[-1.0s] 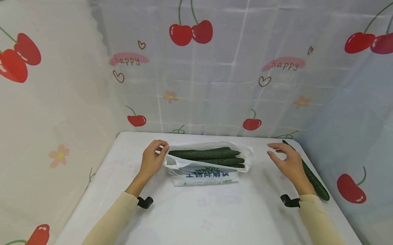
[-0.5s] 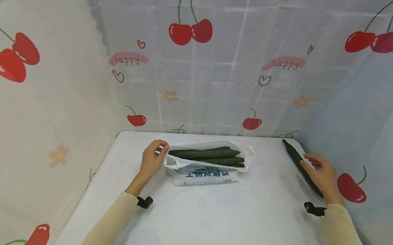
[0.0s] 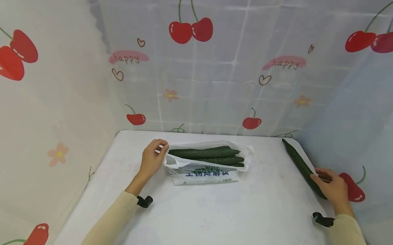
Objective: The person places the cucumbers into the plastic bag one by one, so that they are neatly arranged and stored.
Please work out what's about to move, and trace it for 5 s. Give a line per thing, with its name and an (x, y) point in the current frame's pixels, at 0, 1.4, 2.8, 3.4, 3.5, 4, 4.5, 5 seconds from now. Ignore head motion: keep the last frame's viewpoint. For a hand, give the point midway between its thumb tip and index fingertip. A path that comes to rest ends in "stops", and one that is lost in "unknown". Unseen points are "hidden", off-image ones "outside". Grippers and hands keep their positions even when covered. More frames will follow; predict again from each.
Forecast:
dark green cucumber: (304, 169) (301, 165) (288, 157) (285, 156) (283, 154) (273, 151) (258, 154) (240, 158)
right hand: (315, 173) (310, 173) (299, 167) (297, 166) (296, 165) (286, 161) (273, 163) (256, 166)

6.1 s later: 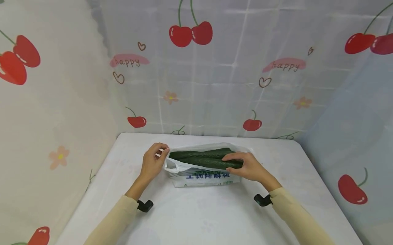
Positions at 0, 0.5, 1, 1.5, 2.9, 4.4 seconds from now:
dark green cucumber: (210, 163) (201, 161) (199, 160) (200, 161) (201, 161) (198, 154)
right hand: (227, 166) (216, 163) (216, 162) (216, 163) (217, 162) (214, 155)

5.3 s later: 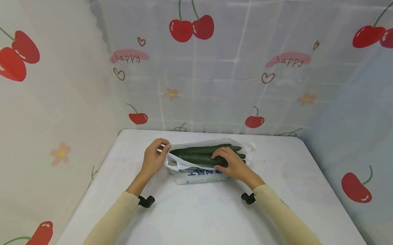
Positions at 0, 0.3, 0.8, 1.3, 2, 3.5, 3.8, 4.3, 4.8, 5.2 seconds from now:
right hand: (215, 163) (216, 162) (217, 156) (224, 157) (232, 167) (239, 164) (238, 168) (233, 173) (238, 166) (240, 160)

